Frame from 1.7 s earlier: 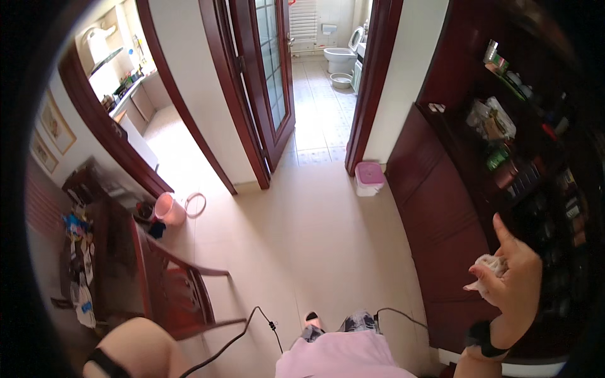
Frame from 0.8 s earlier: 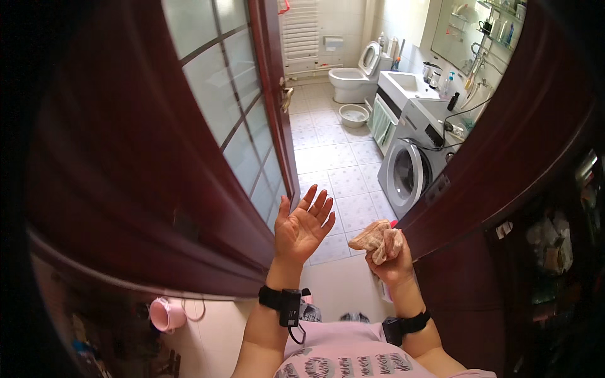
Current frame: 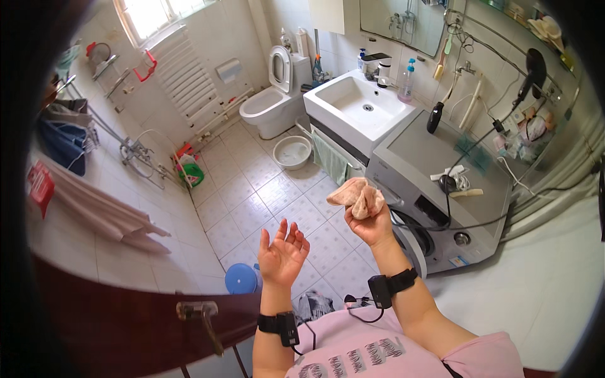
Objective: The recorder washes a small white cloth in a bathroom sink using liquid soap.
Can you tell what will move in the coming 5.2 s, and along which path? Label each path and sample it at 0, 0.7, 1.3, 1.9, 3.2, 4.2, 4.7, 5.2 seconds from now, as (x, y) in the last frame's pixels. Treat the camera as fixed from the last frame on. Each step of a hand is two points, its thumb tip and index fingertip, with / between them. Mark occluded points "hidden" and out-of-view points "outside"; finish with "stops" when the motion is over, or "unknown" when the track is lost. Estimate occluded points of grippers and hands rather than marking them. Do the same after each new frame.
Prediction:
small white cloth: (359, 198) (372, 105) (362, 107) stops
left hand: (266, 229)/(286, 223) (298, 96)/(312, 95) (339, 79)/(352, 85) (358, 92)/(368, 97) (361, 104)/(363, 106) stops
right hand: (380, 192)/(369, 192) (393, 107)/(379, 101) (393, 88)/(380, 92) (378, 105)/(375, 107) (364, 104)/(364, 105) (369, 99)/(368, 102) (368, 102)/(367, 107) (366, 103)/(364, 105)

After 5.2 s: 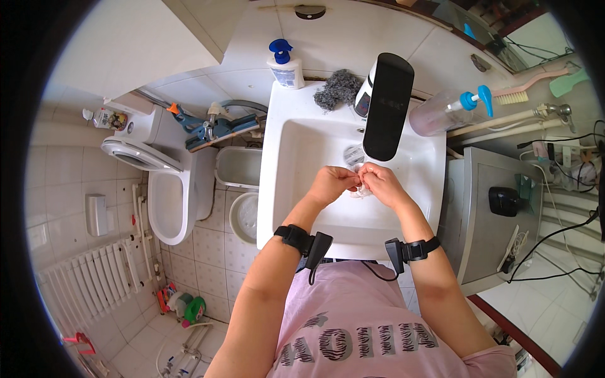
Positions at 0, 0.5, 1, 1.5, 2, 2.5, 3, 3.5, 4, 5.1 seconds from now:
left hand: (358, 180)/(359, 181) (357, 170)/(359, 172) (356, 161)/(360, 163) (358, 161)/(363, 164) (359, 159)/(362, 160) (360, 158)/(363, 160) (358, 157)/(362, 160) (342, 153)/(356, 148) (332, 155)/(356, 150) (346, 155)/(347, 155)
right hand: (365, 176)/(362, 181) (367, 171)/(362, 174) (361, 162)/(359, 161) (364, 162)/(364, 160) (364, 156)/(363, 154) (366, 155)/(365, 154) (366, 155)/(366, 156) (352, 169)/(348, 159) (338, 180)/(345, 155) (355, 186)/(347, 170)

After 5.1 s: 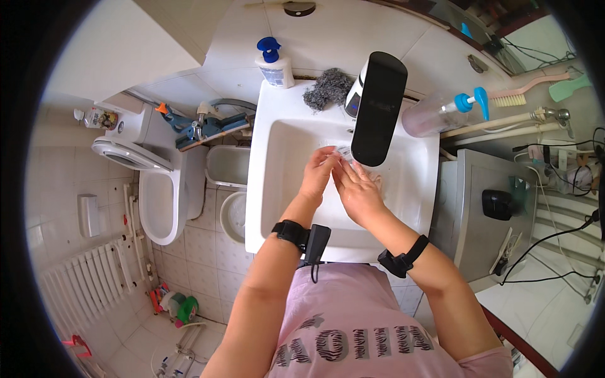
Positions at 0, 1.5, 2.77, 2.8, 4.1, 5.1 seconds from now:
left hand: (337, 156)/(339, 155) (351, 168)/(353, 170) (348, 158)/(345, 155) (348, 158)/(345, 155) (352, 180)/(350, 176) (343, 160)/(346, 160)
right hand: (346, 188)/(339, 171) (359, 170)/(352, 179) (362, 141)/(362, 140) (363, 141)/(362, 139) (357, 167)/(357, 171) (352, 162)/(352, 161)

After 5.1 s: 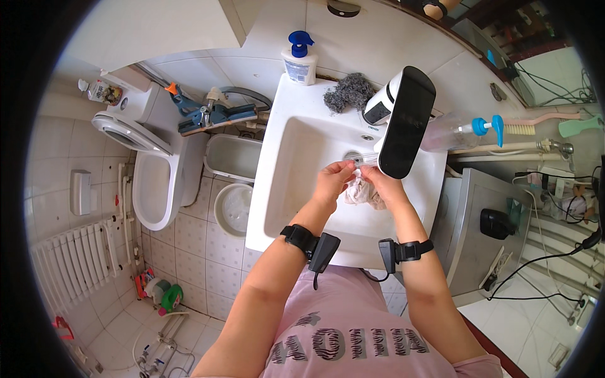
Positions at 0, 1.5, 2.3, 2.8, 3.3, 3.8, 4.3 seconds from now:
left hand: (353, 165)/(354, 165) (346, 172)/(346, 170) (348, 147)/(370, 152) (333, 154)/(364, 151) (324, 163)/(355, 158) (332, 158)/(360, 164) (356, 179)/(338, 147)
right hand: (361, 168)/(361, 167) (371, 165)/(370, 163) (353, 140)/(347, 151) (343, 170)/(341, 150) (356, 156)/(347, 159) (355, 162)/(350, 163) (369, 161)/(366, 164)

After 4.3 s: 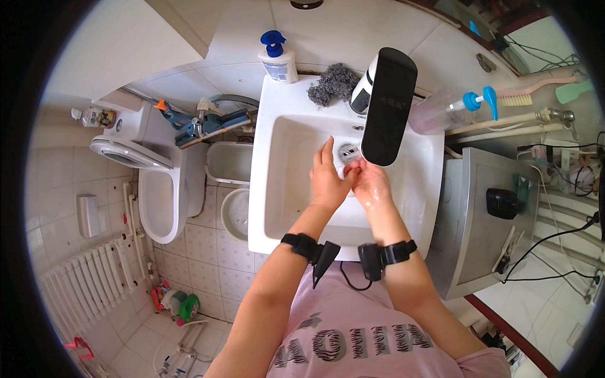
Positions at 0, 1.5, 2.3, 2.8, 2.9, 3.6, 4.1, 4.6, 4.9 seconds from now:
left hand: (351, 171)/(328, 141) (304, 142)/(330, 154) (303, 142)/(333, 156) (329, 148)/(346, 159) (335, 153)/(346, 160) (347, 161)/(348, 163) (342, 157)/(341, 148) (348, 159)/(348, 153) (347, 158)/(349, 159)
right hand: (362, 152)/(359, 155) (349, 158)/(347, 155) (353, 157)/(353, 157) (361, 157)/(360, 155) (357, 156)/(359, 153) (355, 166)/(354, 164) (355, 156)/(355, 157) (356, 160)/(357, 157) (354, 155)/(354, 154)

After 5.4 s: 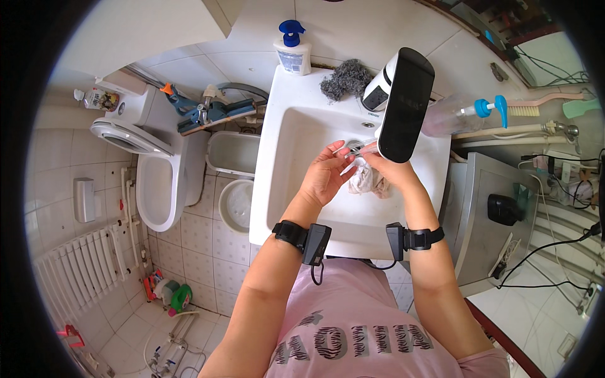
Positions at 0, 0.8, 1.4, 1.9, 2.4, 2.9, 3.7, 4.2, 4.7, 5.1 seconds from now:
left hand: (344, 158)/(343, 144) (353, 163)/(349, 137) (352, 161)/(352, 132) (348, 154)/(341, 133) (357, 149)/(360, 154) (357, 152)/(360, 155) (358, 156)/(362, 157) (361, 160)/(363, 162) (346, 156)/(350, 159) (361, 152)/(363, 156)
right hand: (366, 154)/(365, 153) (362, 164)/(358, 164) (360, 161)/(358, 159) (362, 158)/(365, 150) (363, 154)/(362, 151) (365, 155)/(363, 152) (382, 140)/(371, 134) (374, 137)/(366, 136) (368, 137)/(358, 132) (369, 132)/(353, 127)

